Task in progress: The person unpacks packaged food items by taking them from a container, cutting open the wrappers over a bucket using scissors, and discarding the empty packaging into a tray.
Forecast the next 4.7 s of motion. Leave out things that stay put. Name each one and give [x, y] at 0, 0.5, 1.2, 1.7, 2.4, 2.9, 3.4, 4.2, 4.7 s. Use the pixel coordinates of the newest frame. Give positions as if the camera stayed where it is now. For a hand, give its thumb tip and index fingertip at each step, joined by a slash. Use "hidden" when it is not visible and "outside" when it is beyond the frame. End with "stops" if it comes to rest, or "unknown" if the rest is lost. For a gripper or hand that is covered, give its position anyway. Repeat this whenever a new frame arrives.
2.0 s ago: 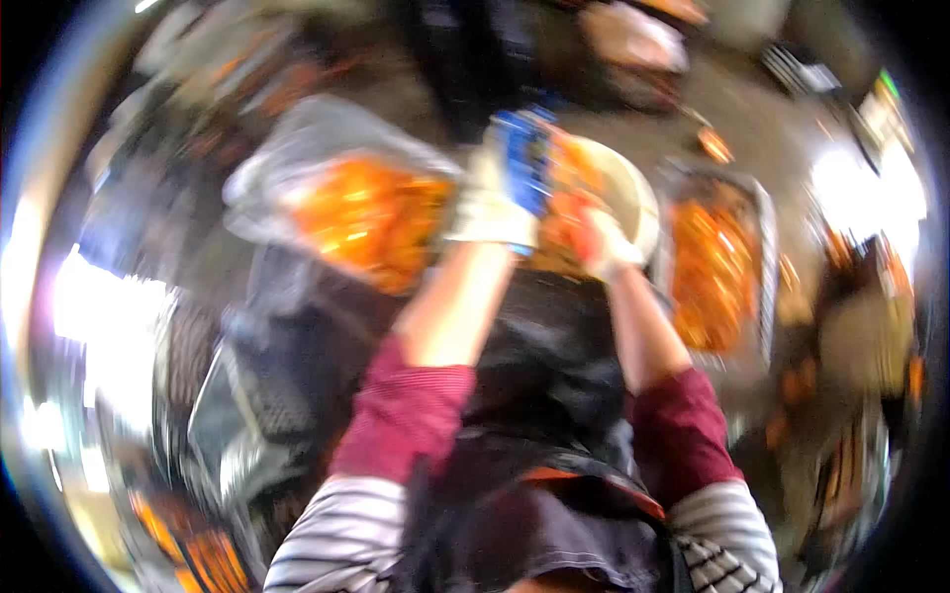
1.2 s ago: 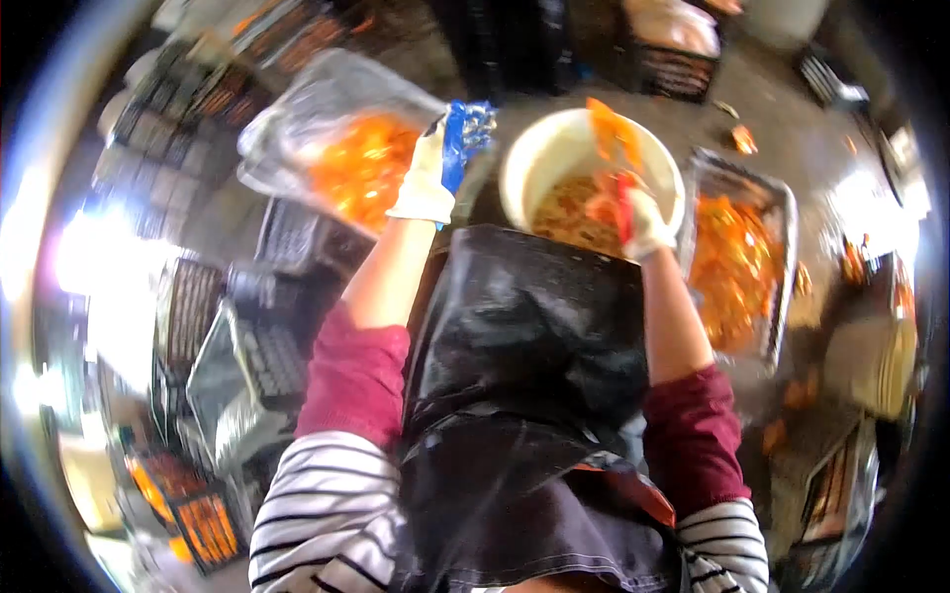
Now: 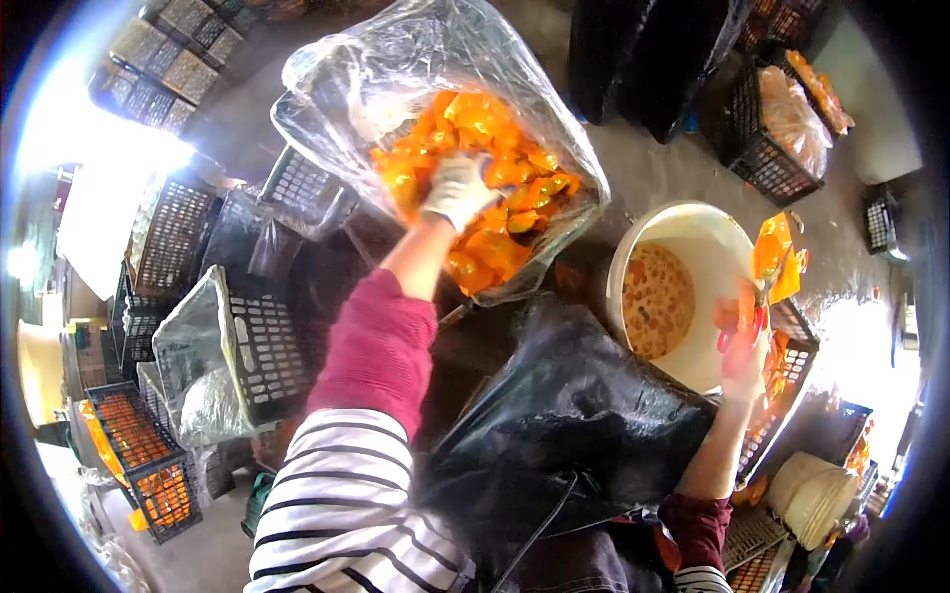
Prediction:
red-handled scissors: [760, 308] [750, 320] [732, 329] [761, 316] [762, 362] [766, 347] [759, 323] [724, 333] [735, 333]
orange food packet: [776, 255] [770, 265] [757, 272] [789, 299] hidden hidden hidden hidden hidden
crumpled orange wrappers: hidden [522, 170] [561, 180] [828, 411] hidden hidden hidden hidden hidden
orange food packet: hidden hidden hidden hidden hidden hidden [460, 177] [625, 183] [650, 192]
left hand: [507, 191]/[484, 156] [512, 184]/[510, 186] [548, 156]/[559, 139] [829, 383]/[827, 379] [655, 270]/[670, 244] [438, 193]/[413, 158] [474, 191]/[455, 183] [636, 199]/[623, 184] [656, 206]/[642, 200]
right hand: [761, 299]/[743, 284] [761, 313]/[745, 290] [735, 319]/[727, 305] [757, 312]/[751, 305] [790, 364]/[782, 340] [792, 334]/[779, 315] [766, 310]/[757, 291] [750, 313]/[734, 287] [747, 316]/[738, 288]

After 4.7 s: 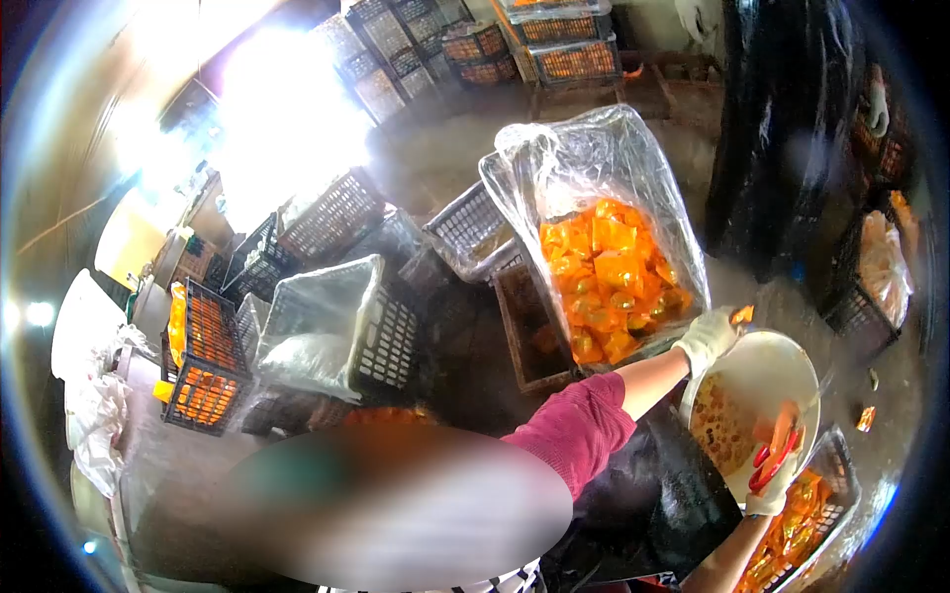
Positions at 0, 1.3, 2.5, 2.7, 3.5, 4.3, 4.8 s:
red-handled scissors: [779, 452] [761, 436] [756, 442] [754, 440] [757, 440] [756, 445] [782, 465]
orange food packet: [741, 314] [776, 374] [773, 389] [772, 391] [777, 386] [777, 388] [830, 411]
left hand: [742, 326]/[733, 321] [761, 395]/[762, 383] [747, 376]/[743, 369] [748, 371]/[747, 367] [771, 374]/[759, 381] [768, 392]/[771, 378] [719, 346]/[728, 335]
right hand: [792, 436]/[793, 413] [753, 431]/[755, 424] [753, 437]/[754, 429] [753, 435]/[753, 428] [747, 434]/[747, 432] [748, 441]/[751, 431] [797, 447]/[797, 432]

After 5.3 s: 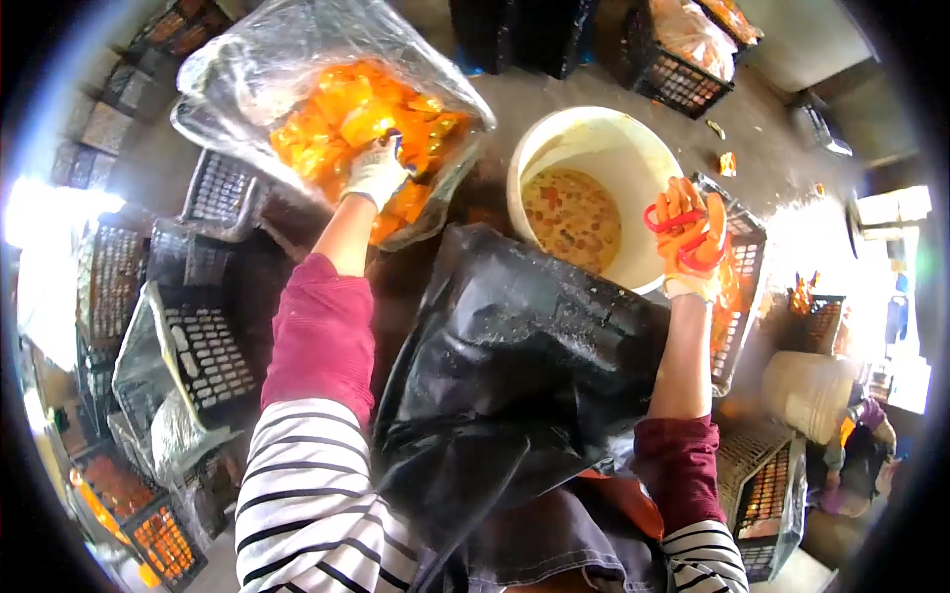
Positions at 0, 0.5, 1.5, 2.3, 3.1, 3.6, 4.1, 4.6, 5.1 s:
red-handled scissors: [686, 230] [667, 246] [615, 225] [617, 215] [616, 219] [625, 218] [652, 231] [691, 240] [670, 227]
orange food packet: hidden [354, 140] [563, 125] [601, 141] [598, 153] [613, 150] [655, 141] hidden hidden
left hand: [405, 161]/[392, 137] [349, 130]/[345, 117] [545, 104]/[553, 110] [619, 165]/[601, 147] [608, 159]/[590, 149] [616, 161]/[614, 166] [529, 147]/[529, 130] [394, 194]/[386, 157] [330, 156]/[354, 140]
right hand: [718, 198]/[686, 184] [706, 214]/[676, 197] [596, 223]/[594, 210] [601, 225]/[600, 202] [612, 217]/[602, 202] [612, 216]/[613, 204] [659, 203]/[651, 188] [720, 219]/[695, 195] [692, 192]/[667, 179]

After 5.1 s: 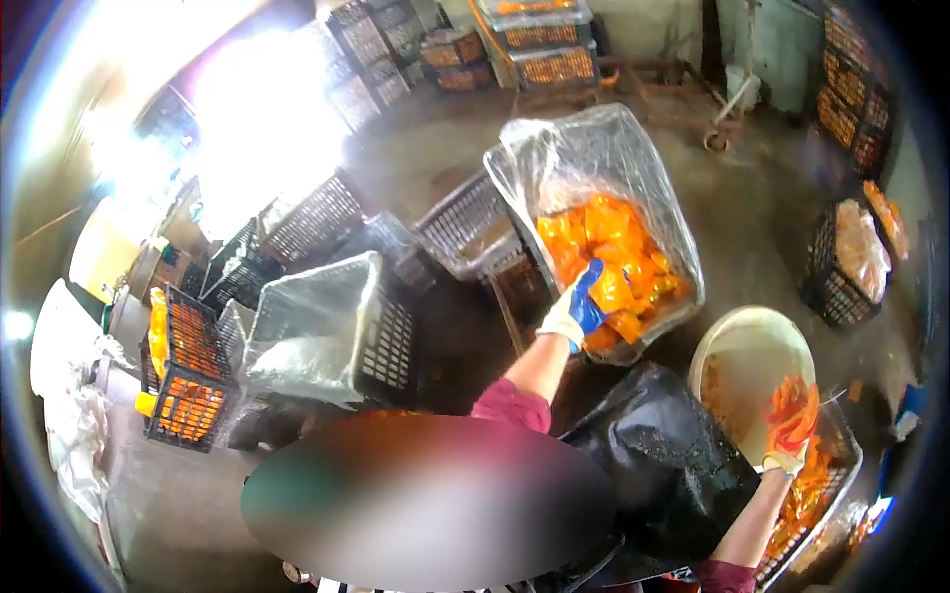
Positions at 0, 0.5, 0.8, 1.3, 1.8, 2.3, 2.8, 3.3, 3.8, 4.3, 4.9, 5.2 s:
red-handled scissors: [791, 415] [792, 429] [782, 428] [759, 408] [765, 403] [762, 404] [756, 407] [769, 407] [767, 406] [777, 405] [802, 434] [791, 412]
orange food packet: [610, 286] [715, 278] [746, 300] [754, 359] [771, 351] [766, 355] [763, 367] [772, 351] [773, 350] [785, 347] hidden hidden
left hand: [595, 263]/[612, 260] [731, 264]/[728, 271] [752, 274]/[756, 278] [769, 323]/[772, 330] [758, 362]/[758, 352] [747, 356]/[739, 357] [748, 349]/[747, 345] [775, 351]/[778, 343] [770, 338]/[766, 332] [762, 342]/[767, 327] [602, 252]/[596, 234] [623, 281]/[623, 249]
right hand: [815, 390]/[802, 376] [806, 409]/[798, 391] [791, 400]/[785, 386] [749, 404]/[752, 394] [759, 396]/[765, 390] [753, 399]/[754, 395] [749, 402]/[755, 396] [760, 392]/[752, 398] [760, 394]/[754, 394] [776, 396]/[773, 388] [835, 423]/[820, 399] [822, 396]/[804, 380]

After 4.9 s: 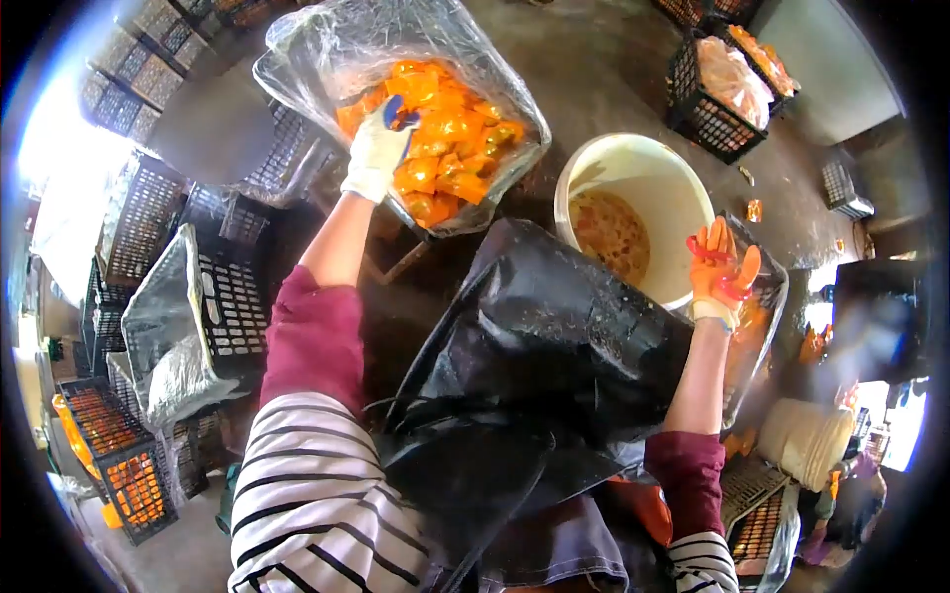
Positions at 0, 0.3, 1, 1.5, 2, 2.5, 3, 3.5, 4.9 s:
red-handled scissors: [718, 264] [698, 243] [695, 242] [696, 256] [686, 252] [668, 250] [663, 245] [658, 250] [679, 245]
left hand: [413, 118]/[402, 102] [452, 144]/[443, 110] [459, 138]/[447, 108] [448, 124]/[448, 117] [397, 121]/[429, 101] [437, 136]/[419, 131] [483, 162]/[469, 115] [496, 140]/[471, 117] [627, 125]/[637, 143]
right hand: [755, 249]/[728, 225] [732, 222]/[704, 206] [716, 218]/[702, 203] [712, 229]/[694, 213] [698, 234]/[667, 225] [667, 229]/[654, 225] [658, 226]/[646, 223] [652, 233]/[645, 226] [664, 235]/[668, 224]

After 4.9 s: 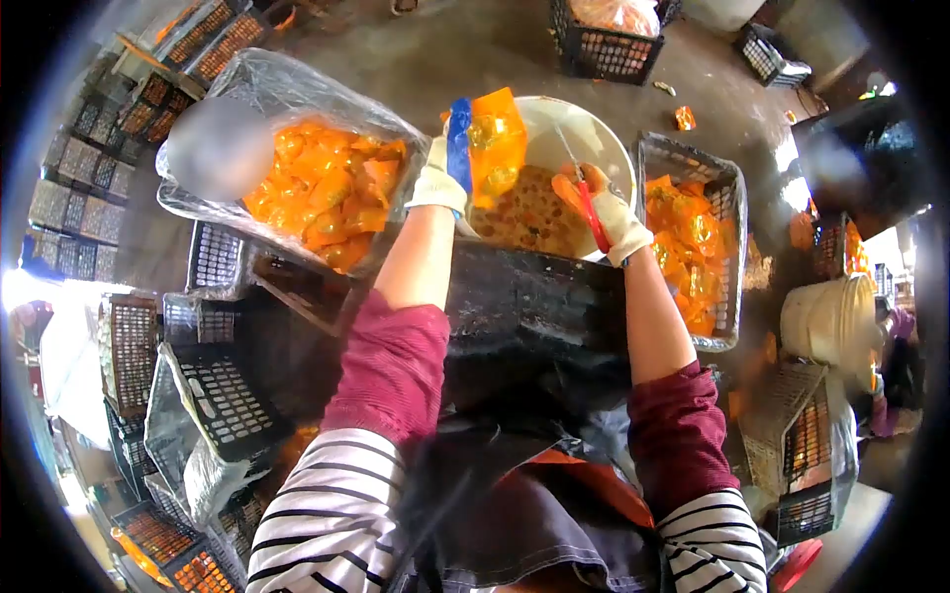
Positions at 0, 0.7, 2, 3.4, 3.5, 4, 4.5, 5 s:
red-handled scissors: [583, 188] [563, 193] [561, 200] [567, 176] [568, 175] [561, 179] [558, 189] [576, 181]
orange food packet: [494, 144] [506, 151] [528, 164] [519, 109] [519, 108] [527, 117] [513, 123] [537, 105]
left hand: [464, 100]/[492, 110] [499, 118]/[508, 122] [507, 161]/[497, 152] [504, 109]/[505, 111] [503, 110]/[504, 112] [510, 112]/[524, 115] [514, 124]/[514, 126] [522, 113]/[538, 105]
right hand: [562, 186]/[565, 172] [545, 195]/[547, 188] [548, 198]/[553, 187] [549, 172]/[545, 168] [547, 170]/[545, 166] [543, 179]/[543, 174] [541, 185]/[540, 181] [557, 178]/[556, 164]

